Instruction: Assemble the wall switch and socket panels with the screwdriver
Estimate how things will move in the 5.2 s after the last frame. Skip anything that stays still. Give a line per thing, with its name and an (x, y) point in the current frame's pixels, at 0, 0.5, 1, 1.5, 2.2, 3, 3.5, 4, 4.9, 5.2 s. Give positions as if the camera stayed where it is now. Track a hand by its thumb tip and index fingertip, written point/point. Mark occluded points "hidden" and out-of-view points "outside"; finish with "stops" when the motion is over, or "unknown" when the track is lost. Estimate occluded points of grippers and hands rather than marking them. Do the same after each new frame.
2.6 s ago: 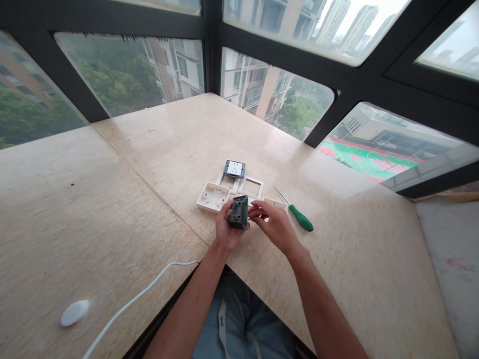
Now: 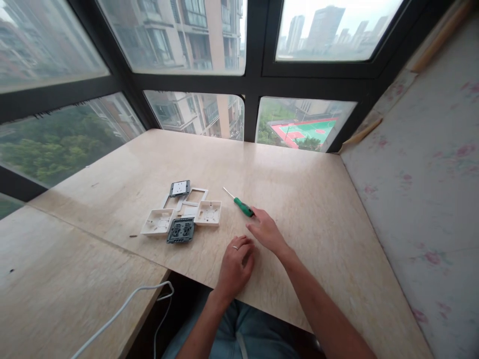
green-handled screwdriver: (240, 204) (226, 206) stops
white mounting box: (209, 212) (209, 212) (209, 212) (209, 212) (209, 212) (209, 212) (209, 212) (209, 215) (214, 213) (250, 234)
left hand: (250, 254)/(256, 248) (249, 252)/(255, 249) (249, 254)/(254, 252) (250, 257)/(255, 256) (252, 256)/(256, 257) (252, 253)/(256, 252) (248, 255)/(253, 253) (214, 227)/(210, 197) (210, 229)/(216, 188) (237, 249)/(262, 218)
right hand: (250, 222)/(248, 208) (275, 243)/(272, 238) (351, 299)/(343, 292) (338, 289)/(335, 291) (350, 295)/(345, 299) (333, 288)/(332, 289) stops

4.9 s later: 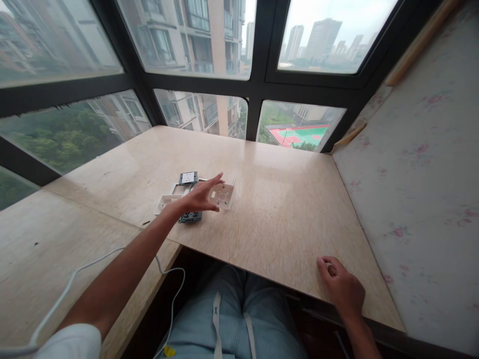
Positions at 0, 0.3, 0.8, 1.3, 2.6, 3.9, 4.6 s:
dark grey switch module: (191, 216) (191, 216) (191, 216) (191, 216) (191, 216) (291, 218) (282, 232)
white mounting box: (222, 196) (252, 214) (281, 239) (279, 232) stops
left hand: (218, 209)/(224, 175) (242, 226)/(263, 200) (263, 234)/(298, 228) (271, 247)/(273, 208) (237, 230)/(240, 222) (265, 248)/(259, 219) (275, 247)/(272, 217)
right hand: (320, 261)/(321, 263) (320, 259)/(321, 262) (323, 256)/(321, 262) (323, 257)/(321, 263) (195, 213)/(196, 203) (293, 231)/(298, 202) (282, 245)/(279, 214)

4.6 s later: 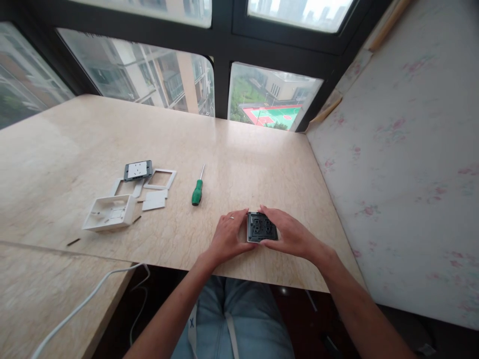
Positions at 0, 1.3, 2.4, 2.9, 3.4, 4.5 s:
left hand: (255, 243)/(250, 210) (258, 245)/(254, 210) (235, 238)/(230, 211) (138, 221)/(136, 219) (138, 225)/(138, 225) (210, 214)/(208, 218)
right hand: (262, 242)/(257, 208) (268, 246)/(271, 212) (270, 245)/(273, 214) (273, 243)/(273, 215) (273, 244)/(273, 215) (269, 244)/(272, 214)

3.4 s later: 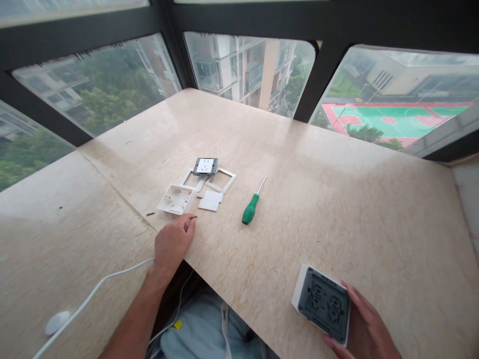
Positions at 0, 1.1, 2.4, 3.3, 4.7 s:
dark grey switch module: (325, 303) (322, 299) (321, 296) (325, 303) (336, 309)
white mounting box: (321, 301) (319, 297) (321, 296) (328, 307) (338, 309)
small metal screw: (193, 217) hidden (309, 267) (374, 295) hidden
left hand: (192, 220)/(192, 217) (263, 255)/(258, 256) (316, 267)/(315, 262) (374, 302)/(374, 295) (344, 303)/(360, 317)

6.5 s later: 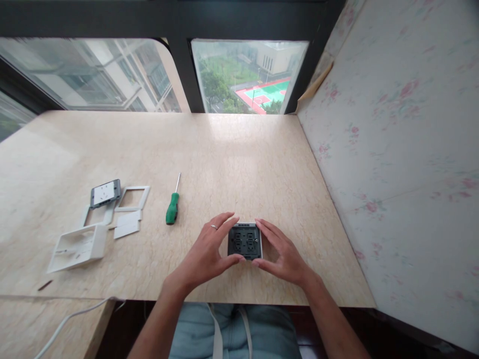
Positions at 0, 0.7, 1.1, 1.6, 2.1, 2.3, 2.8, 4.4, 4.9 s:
small metal screw: (112, 227) (112, 227) (112, 227) (112, 227) (112, 227) (112, 227) (112, 227) hidden (99, 229)
left hand: (243, 255)/(242, 220) (238, 261)/(238, 223) (238, 260)/(235, 222) (238, 260)/(235, 223) (239, 261)/(235, 224) (239, 262)/(236, 224) (239, 263)/(236, 225) (232, 243)/(241, 225) (235, 243)/(242, 224)
right hand: (254, 262)/(257, 221) (255, 261)/(256, 222) (256, 262)/(255, 229) (259, 259)/(254, 241) (259, 257)/(255, 240) (260, 257)/(255, 241) (261, 253)/(257, 235) (111, 231)/(117, 231) (103, 232)/(108, 229)

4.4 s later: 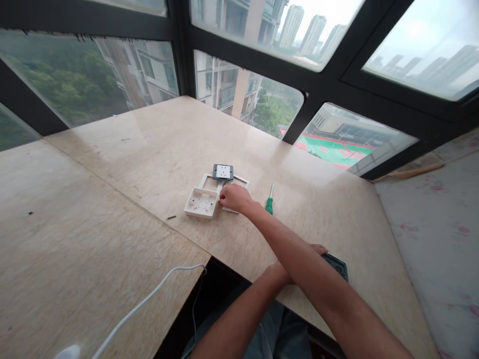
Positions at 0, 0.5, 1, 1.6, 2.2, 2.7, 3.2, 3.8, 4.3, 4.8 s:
small metal screw: hidden (222, 195) (271, 220) (357, 263) (332, 260) (327, 261) (330, 262) (333, 262) hidden hidden
right hand: (223, 200)/(221, 202) (223, 198)/(224, 197) (301, 218)/(300, 217) (354, 265)/(350, 265) (338, 263)/(331, 260) (333, 262)/(328, 268) (335, 266)/(328, 264) (341, 265)/(332, 266) (292, 218)/(279, 211) (278, 210)/(270, 213)

